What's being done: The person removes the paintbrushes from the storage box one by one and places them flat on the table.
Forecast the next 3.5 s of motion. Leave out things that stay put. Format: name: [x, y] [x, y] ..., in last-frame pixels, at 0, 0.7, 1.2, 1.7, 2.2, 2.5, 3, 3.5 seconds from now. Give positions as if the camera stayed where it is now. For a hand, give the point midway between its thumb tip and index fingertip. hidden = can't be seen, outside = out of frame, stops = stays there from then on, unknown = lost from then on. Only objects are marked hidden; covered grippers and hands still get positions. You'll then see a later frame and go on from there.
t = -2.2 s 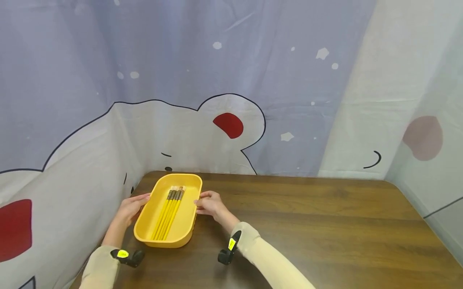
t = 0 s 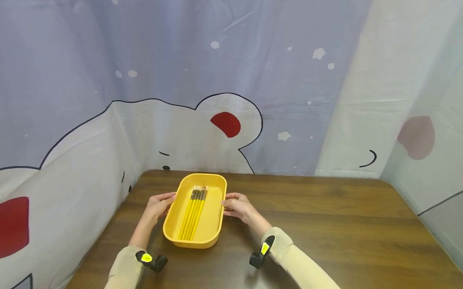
yellow plastic storage box: [195, 210] [204, 210] [210, 210] stops
left hand: [175, 194] [183, 193] [188, 193] [191, 192] [191, 189] stops
right hand: [220, 198] [229, 199] [234, 199] [236, 198] [238, 193] [235, 190] [229, 186] [223, 184]

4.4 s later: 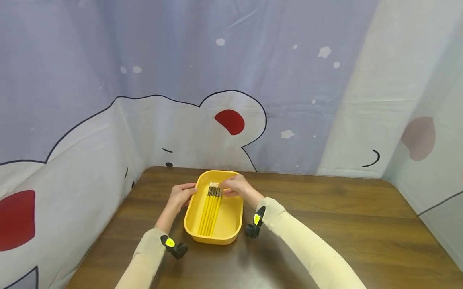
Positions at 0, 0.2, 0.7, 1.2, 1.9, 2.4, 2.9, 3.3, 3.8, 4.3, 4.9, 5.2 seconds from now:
right hand: [219, 185] [218, 186] [218, 186] [217, 187] [217, 188] [218, 188] [219, 190] [220, 192] [220, 194] [220, 198] [218, 193] [217, 192]

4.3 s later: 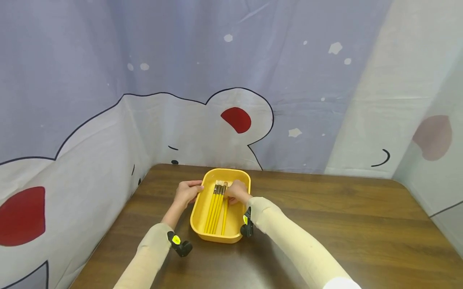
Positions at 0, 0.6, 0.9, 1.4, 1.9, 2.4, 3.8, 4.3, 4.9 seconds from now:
yellow-handled paintbrush: [225, 209] [225, 207] [223, 205] [223, 203] [225, 202] [229, 200] [243, 199] [248, 200] [253, 202]
right hand: [225, 196] [224, 192] [223, 190] [222, 187] [223, 185] [227, 182] [242, 180] [247, 182] [251, 183]

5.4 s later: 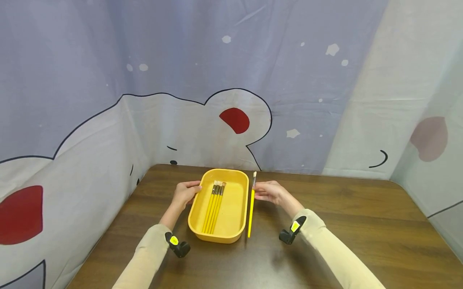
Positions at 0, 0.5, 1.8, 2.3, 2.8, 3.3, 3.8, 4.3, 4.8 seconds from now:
yellow-handled paintbrush: [252, 204] [252, 207] [252, 213] stops
right hand: [251, 187] [251, 190] [250, 195] [251, 197] [250, 197] [250, 197] [251, 196] [253, 194] [251, 191]

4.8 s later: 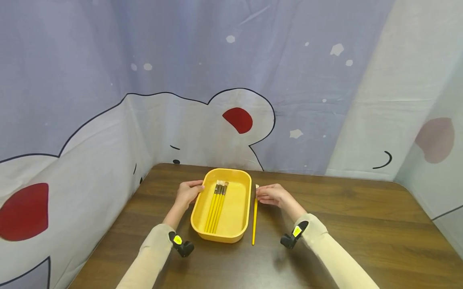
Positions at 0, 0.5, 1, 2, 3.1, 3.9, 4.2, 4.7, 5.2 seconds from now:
right hand: [254, 191] [250, 186] [247, 182] [236, 181] [226, 182] [224, 183] [221, 184] [221, 188] [222, 192]

